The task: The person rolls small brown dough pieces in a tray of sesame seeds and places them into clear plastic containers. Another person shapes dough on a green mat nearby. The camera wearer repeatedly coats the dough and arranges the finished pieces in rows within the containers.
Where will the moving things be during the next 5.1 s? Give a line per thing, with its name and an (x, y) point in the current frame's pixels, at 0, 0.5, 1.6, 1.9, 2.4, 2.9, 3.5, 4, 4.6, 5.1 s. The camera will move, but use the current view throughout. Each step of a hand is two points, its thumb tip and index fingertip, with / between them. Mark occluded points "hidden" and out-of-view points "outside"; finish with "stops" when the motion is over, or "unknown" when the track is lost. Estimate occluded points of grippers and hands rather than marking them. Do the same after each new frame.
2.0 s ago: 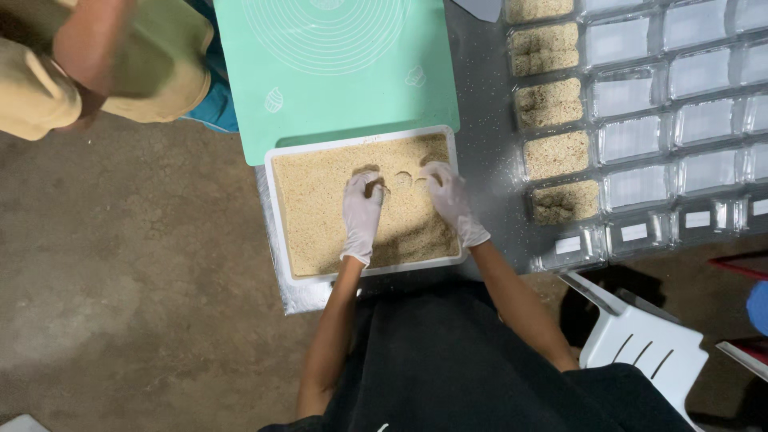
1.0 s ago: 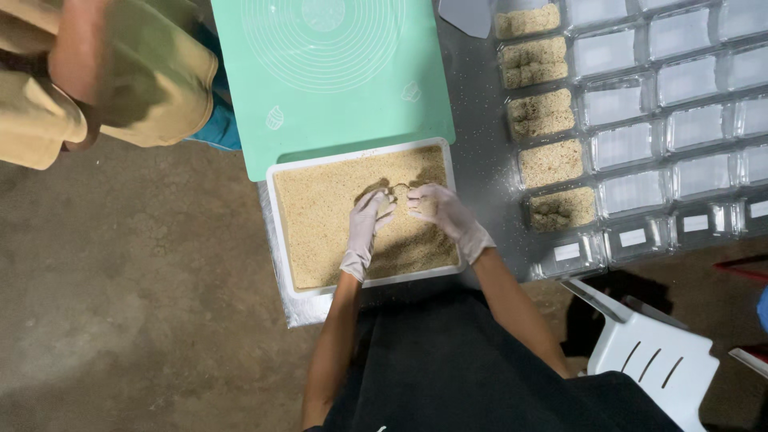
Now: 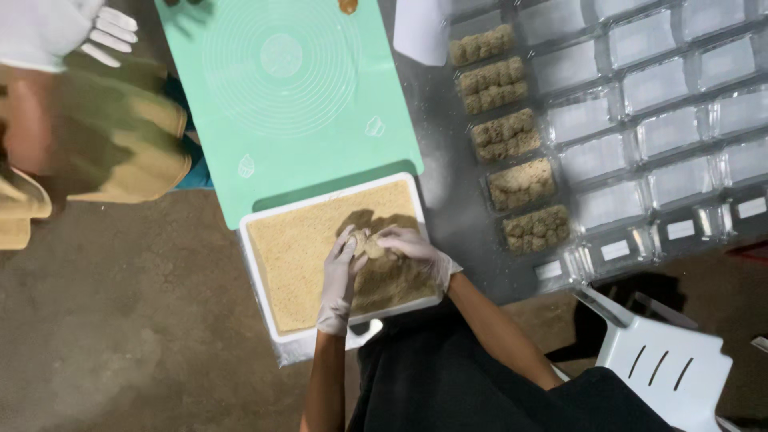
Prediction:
sesame-coated dough ball: (374, 247) (459, 89) (461, 34) (472, 22) (464, 25) hidden hidden hidden hidden hidden
sesame-coated dough ball: (358, 244) (431, 85) (456, 16) (460, 16) (453, 18) hidden hidden hidden hidden hidden
sesame-coated dough ball: hidden hidden hidden (327, 217) (327, 217) (327, 217) (321, 275) (326, 278) (331, 283) (334, 274)
left hand: (349, 241)/(353, 228) (439, 94)/(431, 79) (451, 31)/(460, 14) (458, 26)/(458, 12) (453, 33)/(451, 16) (421, 136)/(412, 114) (339, 267)/(325, 259) (336, 259)/(332, 247) (330, 243)/(340, 231) (325, 251)/(326, 239)
right hand: (381, 240)/(377, 238) (466, 89)/(463, 84) (467, 32)/(467, 27) (479, 25)/(481, 13) (460, 39)/(467, 17) (443, 69)/(448, 37) (350, 251)/(343, 228) (345, 248)/(340, 240) (341, 260)/(336, 253) (366, 239)/(366, 230)

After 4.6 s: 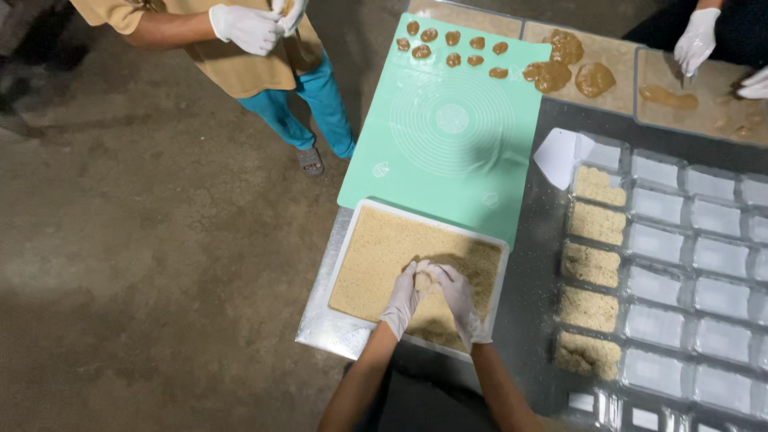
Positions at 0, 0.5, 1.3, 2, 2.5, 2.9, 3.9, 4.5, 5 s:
sesame-coated dough ball: (422, 281) (426, 276) (433, 269) (536, 261) (630, 177) (625, 177) hidden hidden hidden
left hand: (415, 260)/(425, 257) (401, 265)/(404, 258) (416, 258)/(427, 257) (412, 254)/(410, 248) (373, 272)/(368, 273) (377, 268)/(371, 268) (388, 263)/(377, 263) (367, 248)/(373, 247) (360, 254)/(368, 251)
right hand: (434, 271)/(428, 266) (446, 275)/(447, 270) (453, 272)/(449, 268) (511, 268)/(506, 260) (605, 182)/(615, 177) (603, 184)/(607, 179) (434, 280)/(438, 274) (405, 243)/(406, 241) (430, 268)/(430, 265)

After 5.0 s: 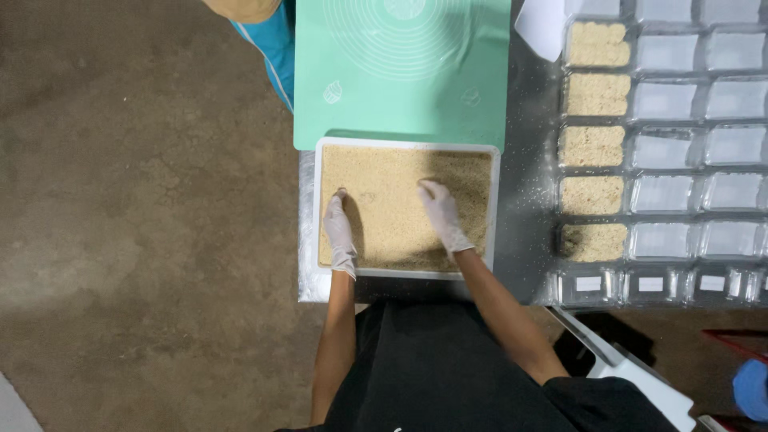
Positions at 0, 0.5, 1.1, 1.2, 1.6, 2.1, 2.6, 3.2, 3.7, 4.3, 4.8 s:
sesame-coated dough ball: hidden hidden (404, 197) (402, 207) (390, 199) (416, 230) (554, 158) (621, 36) (587, 43) hidden hidden
left hand: (338, 196)/(346, 188) (349, 203)/(360, 195) (377, 187)/(385, 177) (377, 187)/(387, 177) (371, 188)/(390, 183) (407, 192)/(395, 174) (559, 57)/(569, 48) (590, 43)/(599, 41) (584, 39)/(588, 34) (570, 60)/(573, 39) (485, 109)/(486, 102)
right hand: (417, 191)/(417, 186) (416, 194)/(412, 187) (406, 192)/(395, 187) (405, 195)/(396, 184) (392, 196)/(393, 185) (415, 232)/(412, 225) (559, 157)/(541, 155) (613, 37)/(607, 35) (586, 47)/(589, 40) (573, 53)/(581, 46) (563, 91)/(562, 86)

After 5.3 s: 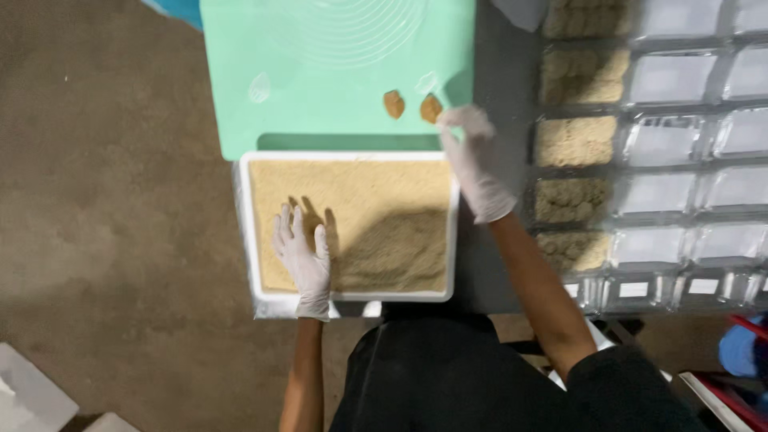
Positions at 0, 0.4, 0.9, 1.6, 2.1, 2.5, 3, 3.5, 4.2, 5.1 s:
sesame-coated dough ball: (313, 223) (298, 257) (287, 304) (287, 304) (339, 257) (365, 233) (345, 239) (364, 224) hidden hidden
left hand: (321, 226)/(297, 207) (311, 230)/(313, 218) (311, 240)/(320, 227) (336, 211)/(345, 198) (355, 204)/(366, 194) (352, 211)/(365, 196) (328, 222)/(336, 207) (314, 209)/(309, 194) (334, 209)/(328, 194) (353, 192)/(345, 179)
right hand: (447, 125)/(447, 129) (338, 226)/(348, 208) (372, 225)/(371, 213) (386, 214)/(389, 202) (401, 210)/(406, 199) (373, 214)/(379, 201) (360, 246)/(349, 225) (380, 222)/(390, 202) (398, 213)/(403, 207) (378, 202)/(394, 183)

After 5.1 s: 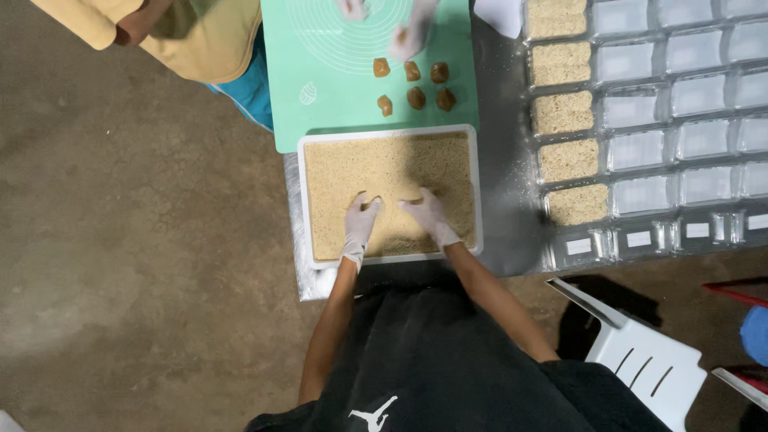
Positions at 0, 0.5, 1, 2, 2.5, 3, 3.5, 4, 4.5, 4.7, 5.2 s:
sesame-coated dough ball: hidden hidden hidden (344, 207) hidden hidden hidden (373, 198) hidden hidden hidden
left hand: (378, 200)/(367, 193) (362, 206)/(361, 201) (381, 208)/(373, 197) (374, 190)/(377, 188) (352, 206)/(346, 207) (356, 223)/(364, 214) (354, 202)/(348, 190) (376, 213)/(361, 187) (409, 203)/(403, 187) (413, 194)/(417, 185) (388, 203)/(382, 206)
right hand: (402, 205)/(412, 191) (406, 212)/(413, 199) (405, 212)/(412, 201) (403, 194)/(402, 195) (422, 207)/(428, 210) (426, 204)/(427, 204) (377, 196)/(374, 194) (422, 182)/(423, 160) (417, 194)/(414, 187) (434, 188)/(423, 183) (432, 205)/(434, 198)

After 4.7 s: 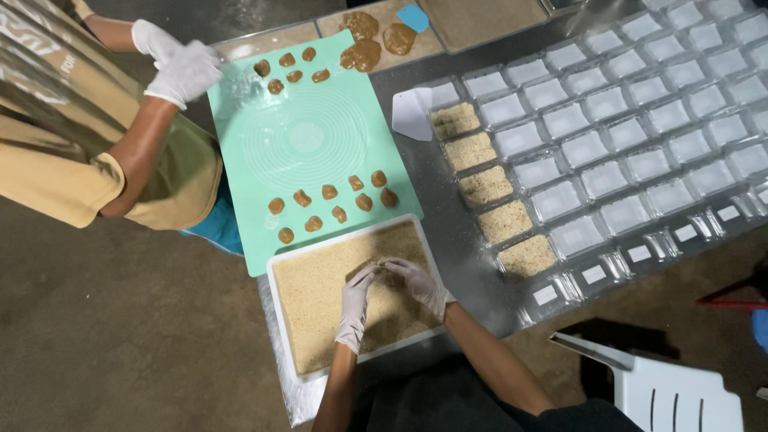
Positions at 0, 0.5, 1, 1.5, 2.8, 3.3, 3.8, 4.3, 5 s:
sesame-coated dough ball: hidden hidden hidden hidden hidden hidden hidden (333, 334) (356, 345)
left hand: (372, 277)/(375, 268) (354, 291)/(349, 296) (357, 271)/(344, 265) (358, 284)/(341, 271) (315, 317)/(308, 314) (320, 331)/(319, 326) (315, 334)/(320, 329) (313, 333)/(326, 322) (324, 323)/(332, 311)
right hand: (387, 267)/(378, 265) (392, 283)/(394, 276) (380, 272)/(381, 265) (366, 289)/(367, 270) (375, 319)/(376, 305) (367, 323)/(366, 314) (369, 323)/(366, 318) (345, 323)/(343, 318) (375, 319)/(373, 317)

